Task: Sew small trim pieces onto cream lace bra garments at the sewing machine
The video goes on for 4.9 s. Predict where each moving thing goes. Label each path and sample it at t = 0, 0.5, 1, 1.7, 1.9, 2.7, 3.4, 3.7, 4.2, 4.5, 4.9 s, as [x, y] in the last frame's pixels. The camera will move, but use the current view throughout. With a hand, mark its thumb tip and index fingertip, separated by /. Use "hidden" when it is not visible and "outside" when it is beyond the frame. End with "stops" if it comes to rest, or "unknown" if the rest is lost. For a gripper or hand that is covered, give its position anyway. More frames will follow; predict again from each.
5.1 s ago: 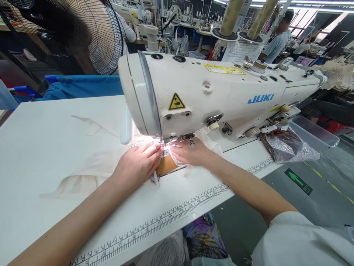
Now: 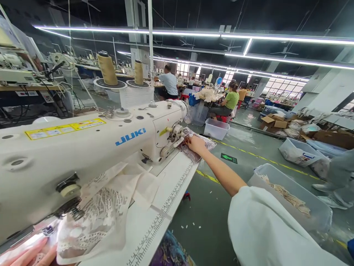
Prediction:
cream lace bra garment: hidden hidden [55, 242] [33, 263] [30, 265] [30, 265] [32, 264] [31, 265] [33, 264] [19, 265] [8, 262]
small brown ribbon bow: hidden hidden [165, 184] outside outside outside outside outside outside outside [48, 236]
right hand: [189, 142]/[189, 144] [189, 143]/[189, 143] [172, 181]/[173, 185] outside outside outside outside outside outside outside [64, 224]/[68, 224]

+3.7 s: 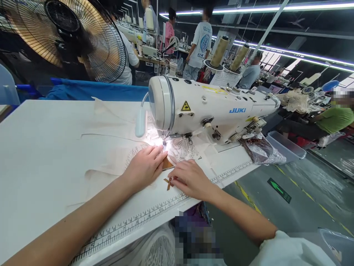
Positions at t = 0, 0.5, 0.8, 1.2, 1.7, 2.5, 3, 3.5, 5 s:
cream lace bra garment: [163, 151] [165, 151] [160, 148] [155, 144] stops
small brown ribbon bow: [168, 183] [167, 179] [164, 156] [167, 144] stops
left hand: [162, 160]/[167, 153] [161, 159]/[168, 153] [158, 159]/[164, 160] [157, 156]/[166, 150] [160, 154]/[163, 150] [161, 154]/[166, 150] stops
right hand: [171, 179]/[172, 182] [170, 178]/[173, 179] [168, 157]/[168, 159] [171, 143]/[170, 145] [171, 145]/[171, 149] unknown

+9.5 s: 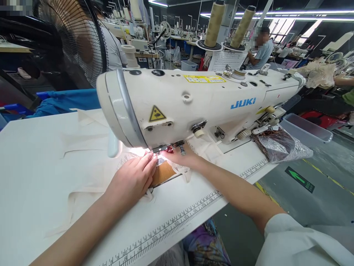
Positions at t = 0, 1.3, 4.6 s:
cream lace bra garment: [144, 154] [146, 157] [121, 159]
left hand: [151, 170]/[159, 160] [152, 171]/[157, 160] [157, 200]/[170, 181]
right hand: [162, 151]/[166, 154] [164, 152]/[169, 155] [283, 142]/[279, 144]

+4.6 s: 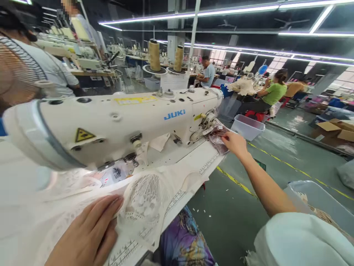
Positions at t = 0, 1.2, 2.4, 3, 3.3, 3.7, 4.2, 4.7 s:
cream lace bra garment: [126, 207] [106, 209] [106, 204] [108, 203] [109, 202] [111, 200] stops
small brown ribbon bow: hidden [109, 198] [113, 197] [113, 197] [113, 196] [116, 194] stops
left hand: [116, 223]/[127, 197] [89, 230]/[114, 204] [98, 231]/[116, 201] [95, 232]/[116, 202] [94, 232]/[117, 201] [94, 234]/[118, 202] stops
right hand: [224, 137]/[223, 139] [117, 196]/[122, 200] [124, 192]/[128, 194] [120, 194]/[120, 195] [128, 198]/[122, 198] stops

